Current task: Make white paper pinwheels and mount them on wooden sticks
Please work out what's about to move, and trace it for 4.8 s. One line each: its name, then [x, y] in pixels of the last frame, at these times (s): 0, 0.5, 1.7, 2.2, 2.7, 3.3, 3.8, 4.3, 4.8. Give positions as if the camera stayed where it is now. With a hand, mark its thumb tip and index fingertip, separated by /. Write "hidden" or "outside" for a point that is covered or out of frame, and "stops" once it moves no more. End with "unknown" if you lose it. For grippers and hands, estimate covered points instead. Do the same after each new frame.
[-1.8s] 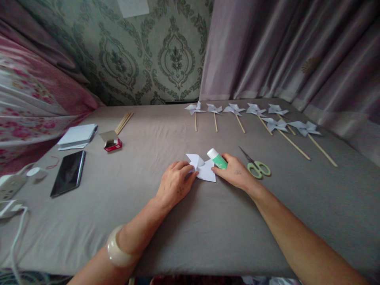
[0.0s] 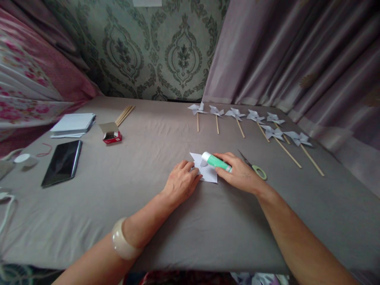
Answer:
green and white glue stick: [217, 162] [211, 164] [203, 159] [202, 160] [211, 152] [219, 145] [159, 137] [127, 133] [125, 132]
left hand: [202, 176]/[199, 175] [202, 177]/[197, 176] [202, 177]/[197, 177] [202, 177]/[196, 178] [201, 177]/[196, 178] [201, 178]/[196, 178] [197, 179]/[201, 172] [199, 177]/[206, 167] [198, 176]/[204, 168]
right hand: [218, 168]/[212, 159] [215, 167]/[210, 161] [205, 163]/[202, 157] [207, 167]/[199, 162] [212, 159]/[209, 151] [218, 147]/[210, 147] unknown

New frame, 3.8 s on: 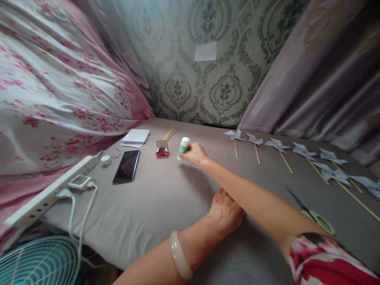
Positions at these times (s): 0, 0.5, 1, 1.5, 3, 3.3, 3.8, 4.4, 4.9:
green and white glue stick: [210, 158] [176, 149] stops
left hand: [242, 207]/[245, 201] [243, 206]/[251, 196] [242, 204]/[249, 196] [245, 206]/[239, 205] [245, 204]/[241, 202] stops

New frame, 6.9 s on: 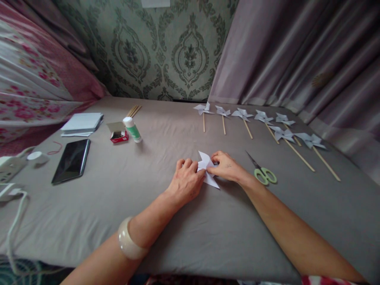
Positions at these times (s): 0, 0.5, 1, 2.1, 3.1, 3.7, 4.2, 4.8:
white paper pinwheel: [207, 169] [208, 160] [198, 159] [199, 163] [208, 162] stops
left hand: [204, 176]/[204, 175] [196, 154]/[191, 150] [200, 161]/[197, 159] [202, 165]/[200, 164] [192, 157]/[190, 158] [186, 153]/[183, 155] [133, 145]/[132, 147] [106, 139]/[111, 139]
right hand: [209, 169]/[209, 168] [209, 160]/[206, 159] [199, 159]/[197, 155] [199, 165]/[195, 162] [211, 164]/[209, 166] [227, 144]/[227, 148] [217, 163]/[230, 177] [203, 192]/[212, 200]

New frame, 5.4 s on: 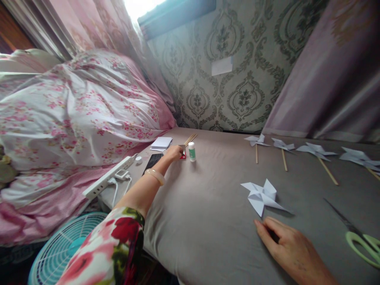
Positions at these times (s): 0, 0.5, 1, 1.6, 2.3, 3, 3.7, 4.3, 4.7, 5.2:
white paper pinwheel: [262, 196] [262, 196] [262, 196] [262, 196] [262, 196] [262, 196] [265, 193] [280, 184] [285, 186] [280, 195]
small metal thumbtack: hidden hidden hidden hidden [231, 171] [273, 186] hidden hidden hidden hidden
left hand: [182, 156]/[183, 156] [182, 158]/[182, 158] [182, 158]/[182, 158] [181, 150]/[180, 153] [229, 172]/[229, 172] [273, 182]/[269, 187] [254, 184]/[260, 186] [264, 176]/[268, 175] [271, 182]/[270, 173] [281, 194]/[283, 196]
right hand: [255, 224]/[268, 242] [255, 224]/[267, 240] [254, 223]/[267, 240] [255, 223]/[266, 240] [272, 205]/[267, 206] [277, 188]/[274, 188] [311, 204]/[302, 202] [295, 188]/[295, 185] [294, 192]/[294, 192] [291, 203]/[289, 203]

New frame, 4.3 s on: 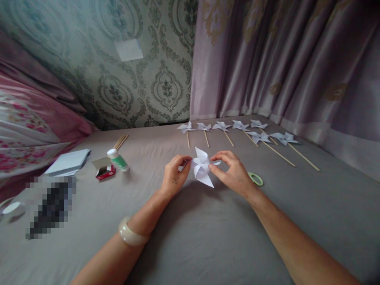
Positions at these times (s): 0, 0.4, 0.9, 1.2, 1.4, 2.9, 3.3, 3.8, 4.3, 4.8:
white paper pinwheel: [202, 166] [205, 166] [204, 175] [201, 171] [199, 164] [202, 163] stops
left hand: [191, 163]/[194, 162] [195, 168]/[194, 160] [203, 175]/[206, 175] [200, 169]/[201, 170] [196, 164]/[196, 163] [198, 165]/[200, 164] [197, 164]/[200, 162] [197, 163]/[202, 160] [199, 163]/[204, 162] [201, 164]/[204, 164]
right hand: [210, 165]/[211, 162] [211, 168]/[211, 168] [211, 178]/[210, 179] [213, 168]/[210, 159] [216, 162]/[214, 161] [207, 168]/[207, 169] stops

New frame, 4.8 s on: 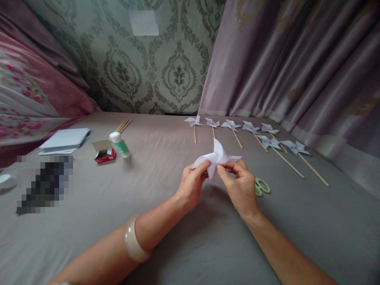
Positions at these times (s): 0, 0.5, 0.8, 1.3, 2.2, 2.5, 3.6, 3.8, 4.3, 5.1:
white paper pinwheel: [217, 159] [218, 160] [217, 161] [208, 163] [213, 169] [213, 168] [213, 169] [212, 169] [182, 148] [187, 149]
left hand: [213, 162]/[215, 162] [218, 171]/[217, 167] [216, 170]/[216, 165] [210, 166]/[208, 163] [211, 171]/[211, 169] [212, 172]/[212, 172] [213, 172]/[212, 173] [214, 172]/[212, 173] [183, 150]/[180, 151] [186, 152]/[185, 153]
right hand: [219, 166]/[219, 168] [219, 165]/[219, 168] [217, 167]/[217, 169] [230, 157]/[233, 154] [216, 168]/[220, 161] [215, 168]/[220, 161] [214, 168]/[220, 162] [213, 168]/[219, 162] [233, 156]/[235, 158] [227, 168]/[224, 169]

